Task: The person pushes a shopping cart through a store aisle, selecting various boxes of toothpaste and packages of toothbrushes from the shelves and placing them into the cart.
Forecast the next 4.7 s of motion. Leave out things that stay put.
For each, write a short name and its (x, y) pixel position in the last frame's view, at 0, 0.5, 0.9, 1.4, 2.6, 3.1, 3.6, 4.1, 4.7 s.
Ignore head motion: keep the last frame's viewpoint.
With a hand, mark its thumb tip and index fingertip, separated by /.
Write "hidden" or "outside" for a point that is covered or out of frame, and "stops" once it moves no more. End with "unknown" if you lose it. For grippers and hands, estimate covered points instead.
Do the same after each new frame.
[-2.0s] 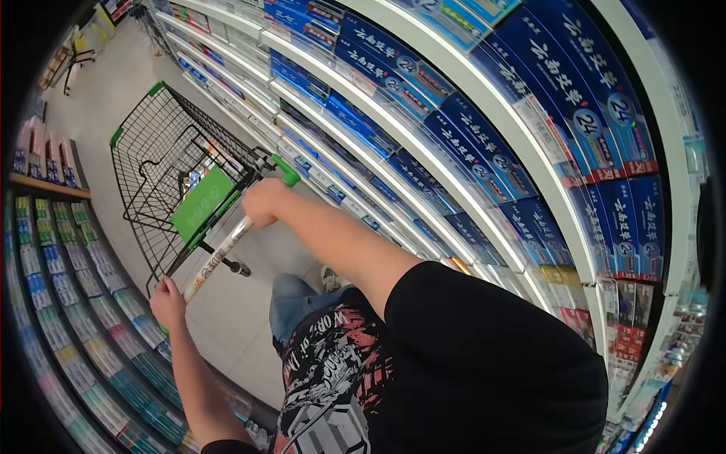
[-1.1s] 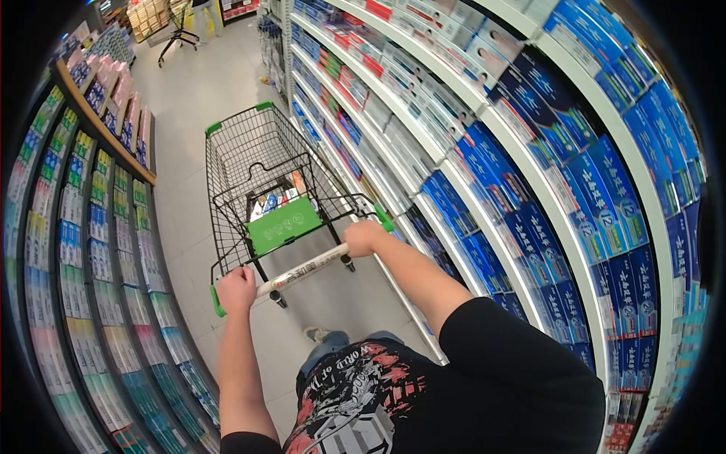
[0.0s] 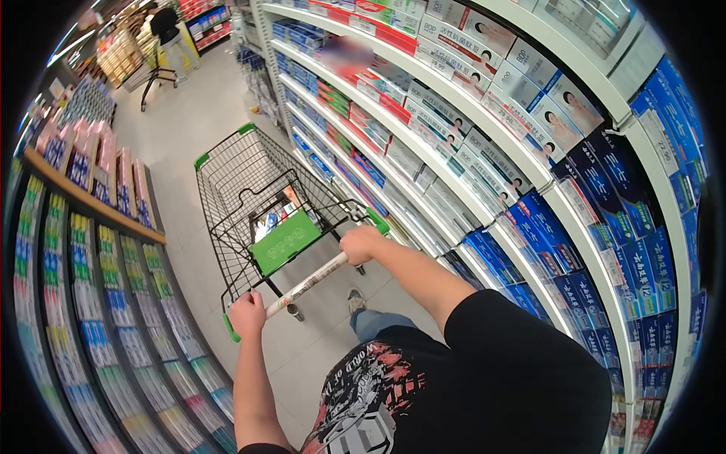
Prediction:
shopping cart with green trim: (268, 212) (259, 176) (259, 175) (242, 175) (258, 197) (277, 207) (284, 211) stops
white and teal toothpaste box: (440, 108) (440, 108) (434, 103) (453, 120) (283, 228) (293, 222) (286, 224) (291, 228) (291, 228)
white and teal toothpaste box: (498, 161) (498, 161) (498, 161) (498, 161) (498, 161) (498, 161) (498, 161) (498, 161) (473, 164)
left hand: (254, 290)/(254, 302) (235, 252)/(234, 265) (238, 248)/(235, 262) (245, 252)/(241, 262) (272, 251)/(262, 237) (284, 238)/(275, 225) (289, 249)/(289, 228) (313, 254)/(308, 244) (316, 255)/(308, 243)
right hand: (357, 257)/(355, 256) (327, 225)/(319, 207) (421, 125)/(426, 98) (443, 126)/(455, 108) (326, 234)/(318, 217) (342, 239)/(350, 240) (346, 247)/(351, 249) (448, 190)/(453, 166) (481, 185)/(487, 157)

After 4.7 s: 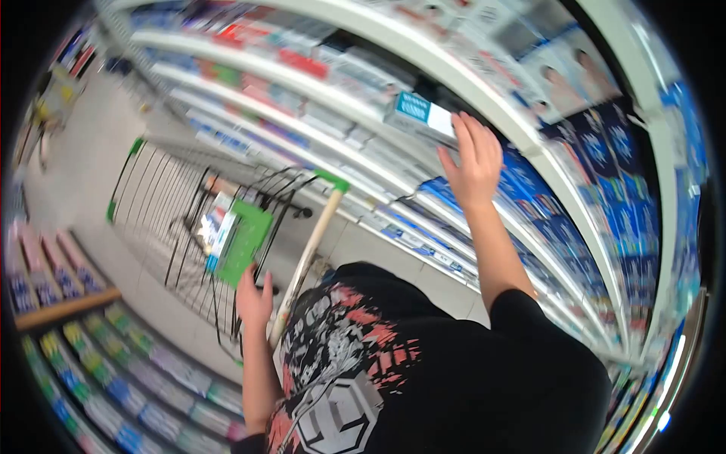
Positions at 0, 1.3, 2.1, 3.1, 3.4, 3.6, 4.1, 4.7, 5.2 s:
shopping cart with green trim: (210, 225) (210, 225) (210, 225) (219, 243) (232, 257) (250, 273) (280, 288) (287, 295) (295, 304)
white and teal toothpaste box: (429, 120) (226, 230) (231, 229) (251, 243) stops
bright blue toothpaste box with red end: hidden hidden hidden hidden hidden hidden (526, 177) (528, 173) (515, 153)
left hand: (268, 274)/(253, 263) (205, 274)/(196, 277) (220, 280)/(213, 280) (251, 307)/(259, 325) (268, 323)/(273, 338) (280, 335)/(284, 348) (300, 349)/(298, 359) (313, 363)/(311, 369) (321, 368)/(319, 373)
right hand: (445, 148)/(454, 117) (238, 235)/(243, 230) (243, 220)/(243, 205) (286, 250)/(283, 237) (327, 283)/(331, 272) (343, 296)/(355, 291) (369, 313)/(377, 309) (540, 229)/(562, 217) (528, 208)/(553, 189)

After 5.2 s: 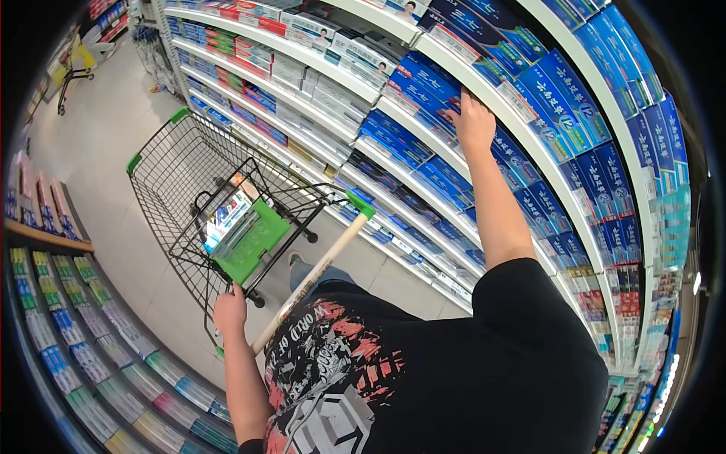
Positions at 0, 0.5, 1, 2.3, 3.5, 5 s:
shopping cart with green trim: (227, 210) (222, 221) (220, 229) (223, 227) (229, 217) (225, 229)
bright blue toothpaste box with red end: (434, 83) (365, 149) (257, 252) (251, 246) (246, 253) (239, 257)
dark blue Yunnan toothpaste box: (497, 149) (497, 149) (497, 149) (497, 149) (497, 149) (328, 241)
left hand: (236, 283)/(237, 300) (241, 283)/(233, 291) (225, 264)/(226, 262) (231, 268)/(222, 260) (221, 273)/(216, 267) (275, 292)/(255, 265)
right hand: (446, 113)/(464, 89) (396, 169)/(395, 141) (292, 253)/(281, 227) (300, 260)/(306, 257) (301, 262)/(306, 257) (363, 242)/(341, 217)

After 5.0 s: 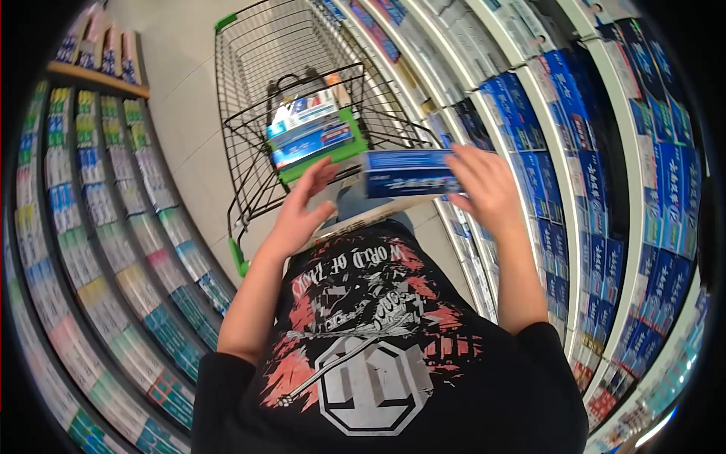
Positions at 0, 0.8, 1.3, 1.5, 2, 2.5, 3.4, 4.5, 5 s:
shopping cart with green trim: (304, 113) (304, 113) (304, 113) (304, 113) (302, 106) (334, 100) (387, 156) (398, 201) (403, 199)
dark blue Yunnan toothpaste box: (414, 174) (307, 143) (315, 140) (315, 138) (395, 220) stops
left hand: (335, 200)/(326, 161) (281, 153)/(262, 170) (283, 150)/(282, 165) (280, 147)/(276, 159) (290, 221)/(279, 246) (290, 205)/(281, 230) (336, 271)/(329, 280) (363, 311)/(359, 321) (366, 307)/(362, 318)
right hand: (456, 195)/(452, 159) (345, 131)/(354, 124) (353, 128)/(356, 135) (355, 122)/(359, 127) (405, 182)/(415, 185) (409, 160)/(415, 165) (451, 222)/(453, 218) (567, 125)/(584, 113) (576, 146)/(608, 122)

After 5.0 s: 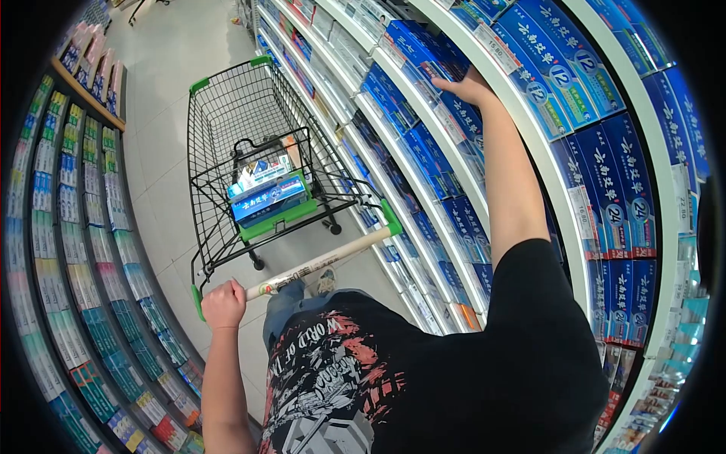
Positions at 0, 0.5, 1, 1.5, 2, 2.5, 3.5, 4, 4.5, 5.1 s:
shopping cart with green trim: (261, 168) (274, 171) (272, 174) (259, 179) (249, 182) (254, 175) (287, 190) (302, 210) (274, 217) (280, 282)
dark blue Yunnan toothpaste box: hidden hidden (527, 203) (448, 223) (261, 199) (273, 193) (299, 284) stops
dark blue Yunnan toothpaste box: hidden hidden hidden hidden hidden hidden (556, 289) (556, 289) (545, 297) (381, 331)
left hand: (233, 281)/(231, 296) (231, 279)/(230, 292) (233, 277)/(229, 287) (237, 279)/(234, 292) (241, 280)/(237, 294) (236, 226)/(224, 228) (261, 292)/(258, 299) (283, 304)/(273, 320) (282, 315)/(275, 321) (306, 365)/(300, 374)
right hand: (429, 86)/(471, 63) (445, 110)/(487, 81) (525, 221)/(557, 216) (462, 238)/(482, 218) (273, 204)/(265, 186) (302, 169)/(314, 176) (384, 229)/(385, 214) (545, 293)/(566, 285) (545, 312)/(566, 307) (391, 342)/(400, 327)

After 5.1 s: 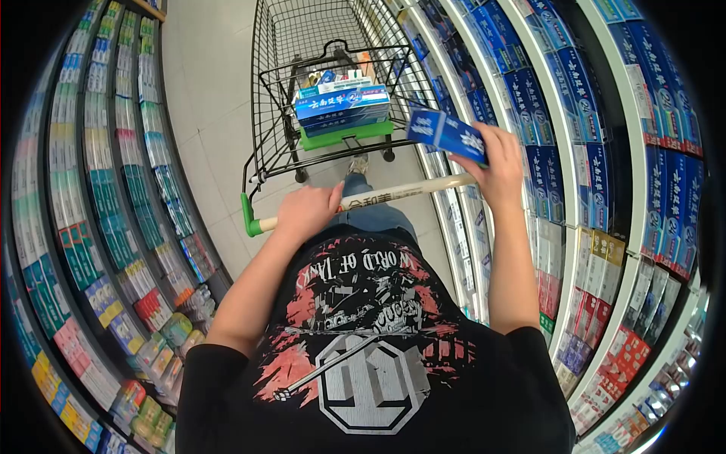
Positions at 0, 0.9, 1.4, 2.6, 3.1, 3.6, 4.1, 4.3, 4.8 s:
shopping cart with green trim: (335, 79) (334, 116) (328, 114) (355, 112) (386, 156) (415, 226) (410, 252) (411, 260) (396, 269)
dark blue Yunnan toothpaste box: (449, 135) (330, 109) (326, 98) (388, 255) stops
left hand: (340, 189)/(328, 208) (351, 215)/(337, 232) (350, 214)/(337, 230) (342, 217)/(320, 244) (345, 252)/(332, 275) (369, 300)/(351, 319) (378, 331)/(367, 341) (382, 337)/(369, 342) (382, 338)/(368, 342)
right hand: (457, 154)/(476, 124) (354, 112)/(338, 92) (357, 102)/(346, 90) (410, 233)/(436, 215) (419, 272)/(436, 247) (429, 317)/(442, 289) (560, 286)/(580, 280) (599, 273)/(620, 274) (601, 272)/(618, 271)

